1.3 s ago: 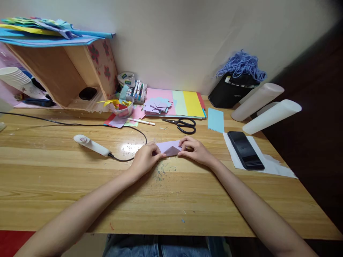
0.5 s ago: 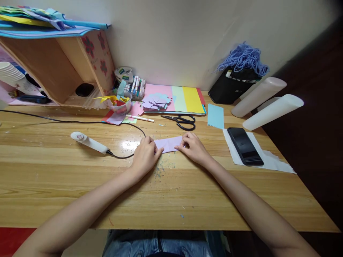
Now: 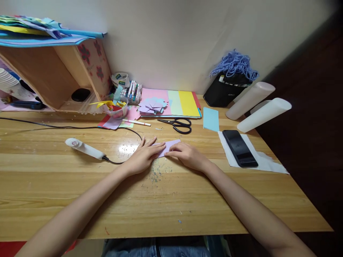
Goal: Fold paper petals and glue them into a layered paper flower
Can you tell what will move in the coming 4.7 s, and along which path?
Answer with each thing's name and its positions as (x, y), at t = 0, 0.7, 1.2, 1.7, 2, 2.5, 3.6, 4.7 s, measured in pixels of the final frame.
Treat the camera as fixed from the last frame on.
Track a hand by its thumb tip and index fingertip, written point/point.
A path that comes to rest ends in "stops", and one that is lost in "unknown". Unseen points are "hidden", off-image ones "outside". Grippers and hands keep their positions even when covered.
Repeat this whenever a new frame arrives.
folded lavender paper: (166, 148) (168, 148) (163, 149) (163, 149) (163, 149) (162, 168) (161, 172) (167, 170)
left hand: (159, 154)/(169, 146) (151, 157)/(170, 151) (157, 165)/(168, 156) (150, 159)/(153, 155) (159, 153)/(159, 146) (162, 157)/(164, 160) (164, 163)/(162, 164) (166, 158)/(162, 160)
right hand: (173, 156)/(165, 155) (183, 153)/(177, 157) (181, 153)/(176, 154) (176, 153)/(173, 154) (175, 153)/(173, 154) (173, 156)/(166, 156) (169, 157)/(167, 160) (167, 157)/(168, 150)

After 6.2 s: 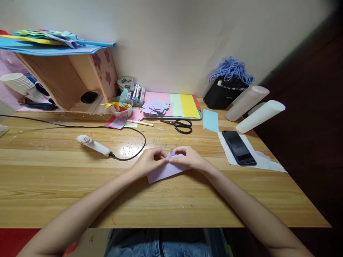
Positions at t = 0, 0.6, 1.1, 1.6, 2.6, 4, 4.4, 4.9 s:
folded lavender paper: (167, 168) (170, 154) (170, 164) (169, 161) (164, 161) (162, 163) (162, 159) (166, 155)
left hand: (169, 159)/(167, 160) (163, 150)/(165, 147) (165, 152)/(165, 155) (167, 150)/(164, 144) (169, 154)/(165, 149) (168, 154)/(166, 150) (166, 151)/(163, 148) (156, 139)/(153, 131)
right hand: (172, 159)/(170, 156) (174, 150)/(173, 146) (171, 158)/(169, 157) (171, 154)/(173, 155) (169, 153)/(170, 155) (168, 159)/(171, 158) (169, 153)/(170, 156) (174, 148)/(174, 148)

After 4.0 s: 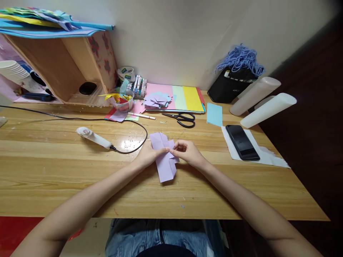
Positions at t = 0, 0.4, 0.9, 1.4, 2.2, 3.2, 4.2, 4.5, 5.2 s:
folded lavender paper: (164, 157) (163, 153) (168, 149) (165, 158) (167, 164) (168, 162) (167, 164) stops
left hand: (170, 148)/(168, 144) (168, 144)/(165, 142) (158, 132)/(155, 124) (168, 150)/(164, 153) (171, 151)/(167, 155) (169, 148)/(168, 153) (170, 152)/(167, 155) stops
right hand: (170, 152)/(174, 152) (171, 147)/(172, 150) (176, 141)/(176, 142) (174, 144)/(172, 149) (173, 155)/(171, 156) (174, 151)/(173, 151) (174, 153)/(172, 155) (174, 156)/(172, 157) (176, 154)/(174, 158)

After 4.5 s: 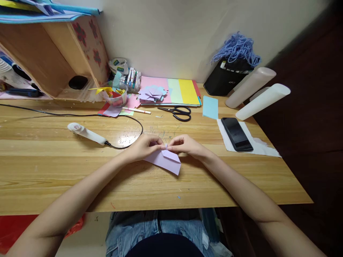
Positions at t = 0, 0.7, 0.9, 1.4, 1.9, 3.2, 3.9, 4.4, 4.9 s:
folded lavender paper: (163, 160) (163, 159) (163, 159) (163, 158) (164, 160) (161, 158) (164, 143) (166, 149) (167, 158)
left hand: (165, 146)/(163, 150) (166, 145)/(163, 149) (166, 146)/(163, 149) (166, 145)/(164, 149) (166, 147)/(163, 150) (165, 147)/(163, 149) (159, 139)/(156, 130) (162, 137)/(163, 143) (162, 148)/(163, 150)
right hand: (169, 149)/(168, 151) (171, 147)/(169, 151) (170, 148)/(169, 152) (168, 150)/(169, 150) (168, 147)/(167, 148) (166, 150)/(167, 152) (170, 137)/(171, 138) (167, 142)/(168, 143) (166, 150)/(166, 151)

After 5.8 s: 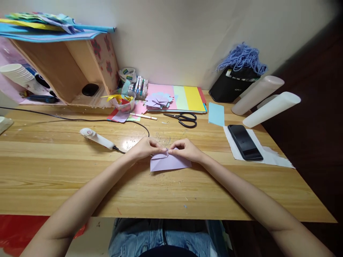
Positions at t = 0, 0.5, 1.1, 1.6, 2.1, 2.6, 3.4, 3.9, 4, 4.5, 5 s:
folded lavender paper: (170, 161) (169, 161) (171, 164) (169, 157) (170, 161) (169, 164) (170, 163) (166, 139) (166, 142) (168, 154) (167, 156)
left hand: (167, 152)/(165, 153) (166, 151)/(164, 153) (169, 153)/(167, 156) (166, 147)/(163, 148) (168, 149)/(166, 152) (166, 149)/(164, 152) (166, 148)/(166, 152) (159, 132)/(160, 137) (161, 133)/(162, 139) (168, 143)/(166, 147) (165, 140)/(162, 147)
right hand: (169, 152)/(168, 153) (168, 152)/(167, 153) (172, 156)/(170, 156) (166, 147)/(168, 149) (168, 146)/(170, 149) (169, 146)/(169, 150) (168, 145)/(168, 148) (175, 134)/(171, 131) (175, 135)/(171, 133) (170, 140)/(167, 137) (171, 144)/(164, 138)

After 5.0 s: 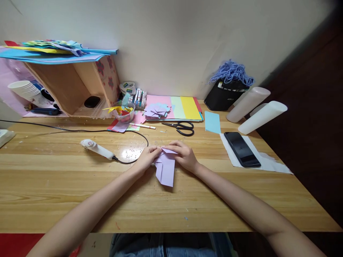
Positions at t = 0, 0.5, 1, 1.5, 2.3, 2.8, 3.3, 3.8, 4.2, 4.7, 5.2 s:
folded lavender paper: (166, 166) (163, 163) (162, 163) (163, 165) (162, 167) (161, 167) (162, 170) (161, 167) (158, 164) (158, 151) (162, 142)
left hand: (164, 149)/(161, 156) (165, 150)/(167, 151) (164, 151)/(161, 144) (166, 154)/(162, 144) (167, 156)/(162, 146) (167, 157)/(162, 146) (168, 160)/(164, 148) (167, 157)/(163, 147) (163, 154)/(160, 144) (157, 142)/(151, 136) (160, 147)/(160, 144)
right hand: (170, 153)/(163, 147) (170, 153)/(161, 147) (168, 150)/(169, 152) (168, 153)/(168, 155) (169, 159)/(168, 158) (166, 152)/(166, 156) (166, 152)/(171, 156) (167, 155)/(167, 155) (169, 155)/(169, 154) (165, 154)/(168, 153) (172, 143)/(169, 145)

